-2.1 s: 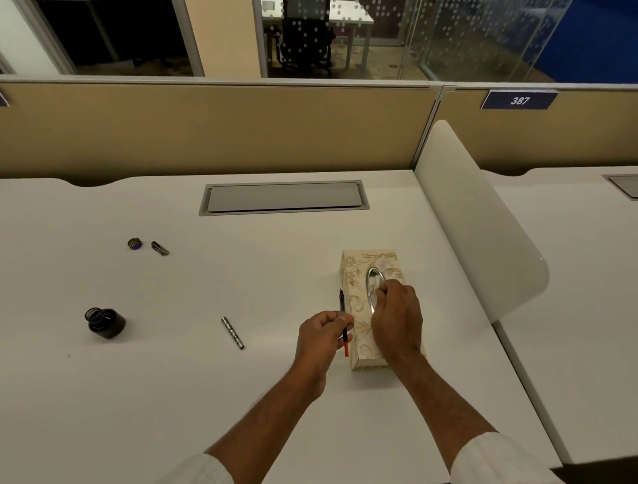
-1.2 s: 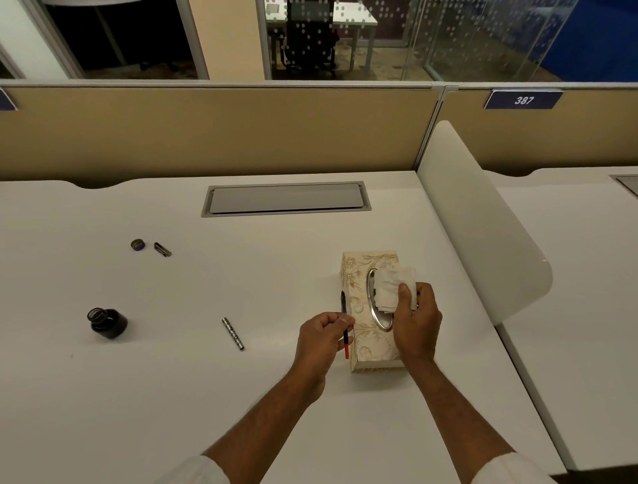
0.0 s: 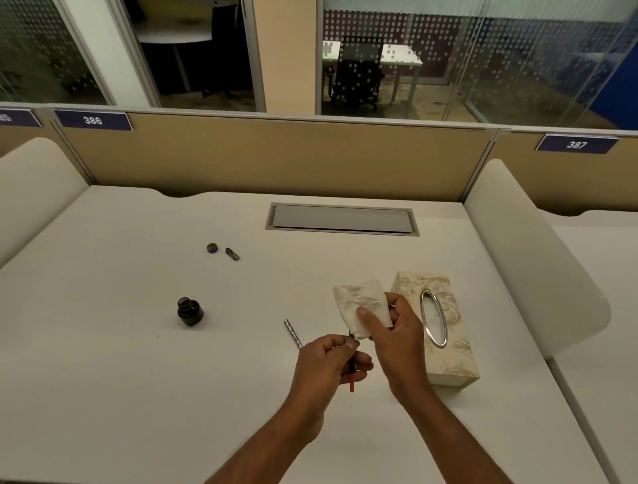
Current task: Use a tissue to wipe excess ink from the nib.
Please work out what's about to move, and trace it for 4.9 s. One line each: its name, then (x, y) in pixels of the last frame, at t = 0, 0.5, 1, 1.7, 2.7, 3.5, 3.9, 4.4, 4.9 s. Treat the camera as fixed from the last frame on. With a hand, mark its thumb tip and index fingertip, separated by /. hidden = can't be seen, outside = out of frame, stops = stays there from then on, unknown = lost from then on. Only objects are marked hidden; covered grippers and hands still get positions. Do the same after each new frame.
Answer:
white tissue: (361, 304) (340, 309) (318, 322) (302, 338) (317, 330) (303, 335) (295, 332) (309, 324) (311, 320)
black pen nib section with red end: (352, 357) (335, 371) (331, 394) (318, 398) (316, 389) (315, 395) (305, 392) (312, 386) (311, 364)
left hand: (353, 339)/(361, 344) (334, 346)/(348, 353) (331, 356)/(345, 356) (319, 370)/(336, 374) (313, 382)/(328, 382) (313, 380)/(332, 382) (310, 380)/(324, 385) (310, 373)/(324, 369) (312, 365)/(320, 357)
right hand: (363, 307)/(372, 297) (339, 317)/(348, 302) (325, 320)/(326, 323) (312, 331)/(306, 350) (327, 318)/(315, 337) (308, 342)/(304, 356) (300, 341)/(297, 353) (314, 333)/(311, 348) (316, 329)/(314, 342)

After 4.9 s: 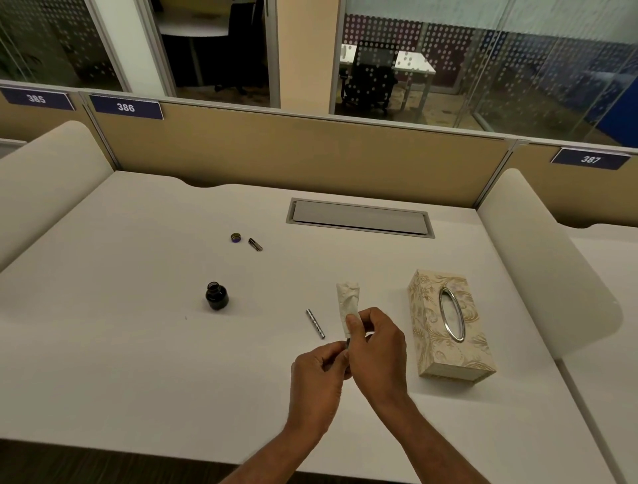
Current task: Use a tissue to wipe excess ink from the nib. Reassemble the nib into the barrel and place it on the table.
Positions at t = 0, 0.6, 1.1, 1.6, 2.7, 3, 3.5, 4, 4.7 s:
white tissue: (349, 305) (350, 316) (359, 310) (358, 320) (329, 371) (329, 382) hidden hidden (281, 350)
black pen nib section with red end: (348, 345) (344, 353) (338, 362) (318, 357) (325, 340) (324, 343) (304, 342) (272, 328) (276, 319)
left hand: (347, 348)/(358, 339) (345, 358)/(347, 348) (336, 368)/(337, 360) (317, 350)/(322, 346) (325, 333)/(335, 330) (324, 338)/(337, 339) (305, 337)/(313, 334) (270, 324)/(279, 322) (275, 316)/(282, 313)
right hand: (353, 314)/(351, 326) (354, 323)/(353, 335) (361, 318)/(361, 329) (359, 328)/(361, 335) (332, 376)/(328, 373) (331, 394)/(325, 380) (306, 395)/(286, 372) (272, 393)/(257, 364) (322, 337)/(321, 327)

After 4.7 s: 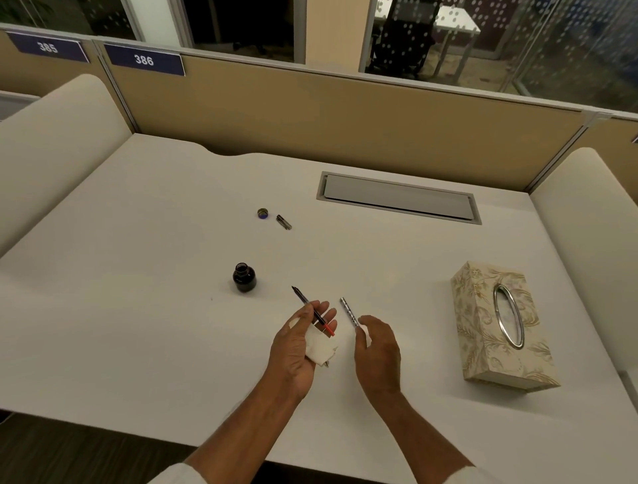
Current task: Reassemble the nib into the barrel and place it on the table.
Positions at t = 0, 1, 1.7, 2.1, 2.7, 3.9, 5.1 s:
white tissue: (318, 345) (315, 338) (325, 320) (343, 327) (362, 339) (348, 343) (349, 342)
black pen nib section with red end: (313, 310) (309, 304) (318, 286) (335, 286) (353, 280) (337, 293) (336, 286)
silver patterned pen barrel: (351, 313) (347, 313) (363, 331) (379, 332) (378, 314) (379, 326) (373, 320)
left hand: (313, 308)/(320, 304) (309, 302)/(316, 298) (318, 280)/(328, 276) (339, 284)/(347, 278) (360, 289)/(362, 276) (342, 298)/(357, 291) (348, 293)/(363, 286)
right hand: (361, 331)/(359, 320) (353, 325)/(350, 317) (368, 348)/(365, 339) (384, 348)/(383, 342) (389, 334)/(393, 325) (381, 330)/(384, 325) (375, 319)/(377, 317)

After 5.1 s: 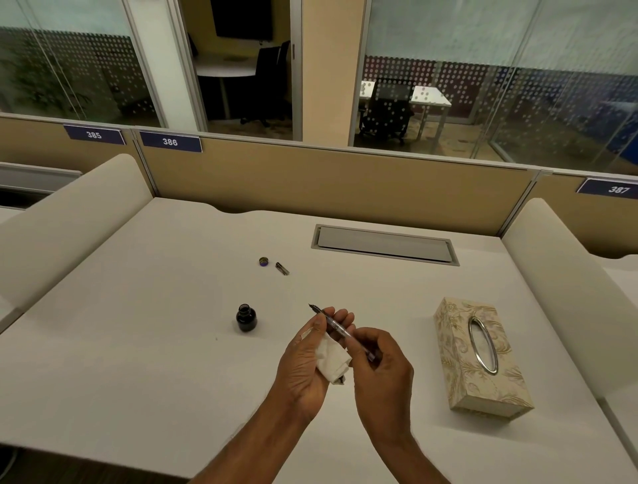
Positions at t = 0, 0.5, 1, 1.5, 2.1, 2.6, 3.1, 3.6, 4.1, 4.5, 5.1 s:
white tissue: (332, 359) (331, 357) (331, 357) (331, 358) (330, 361) (331, 362) (331, 365) (327, 366) (320, 368) (300, 367) (289, 371)
black pen nib section with red end: (320, 312) (320, 312) (321, 310) (322, 310) (320, 312) (320, 312) (321, 313) (318, 315) (316, 319) (323, 318) (320, 332)
silver patterned pen barrel: (350, 338) (352, 338) (351, 336) (351, 337) (350, 339) (340, 333) (346, 341) (340, 338) (331, 343) (331, 337) (330, 350)
left hand: (330, 318)/(342, 312) (331, 318)/(341, 311) (330, 316)/(341, 309) (333, 316)/(343, 310) (330, 319)/(340, 313) (328, 320)/(339, 315) (329, 321)/(341, 316) (328, 322)/(337, 318) (322, 326)/(331, 323) (298, 332)/(303, 328) (281, 337)/(289, 333)
right hand: (352, 338)/(352, 335) (347, 339)/(349, 331) (349, 334)/(350, 326) (351, 334)/(351, 326) (346, 334)/(346, 327) (349, 333)/(343, 334) (359, 333)/(353, 329) (345, 340)/(340, 340) (334, 348)/(332, 353) (331, 344)/(331, 349) (330, 357)/(331, 356)

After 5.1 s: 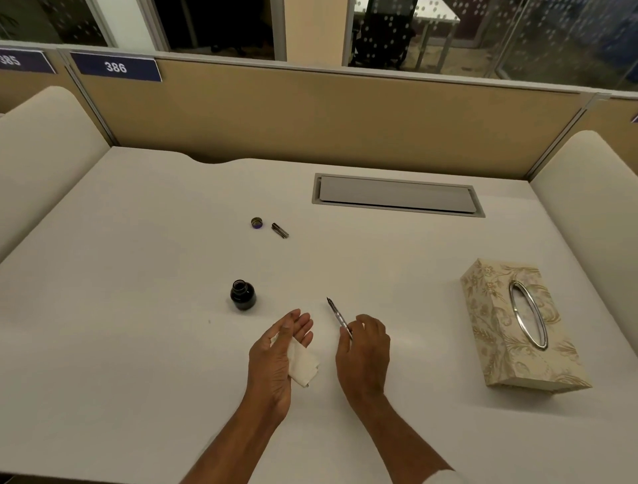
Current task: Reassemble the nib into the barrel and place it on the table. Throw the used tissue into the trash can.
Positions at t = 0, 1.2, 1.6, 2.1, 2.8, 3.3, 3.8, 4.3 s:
white tissue: (302, 362) (295, 372) (298, 370) (334, 443) outside outside outside outside
left hand: (290, 322)/(298, 314) (283, 329)/(292, 321) (287, 326)/(295, 318) (321, 379)/(331, 360) outside outside outside outside
right hand: (347, 336)/(348, 335) (342, 335)/(353, 326) (330, 343)/(343, 326) (358, 454)/(352, 414) outside outside outside outside

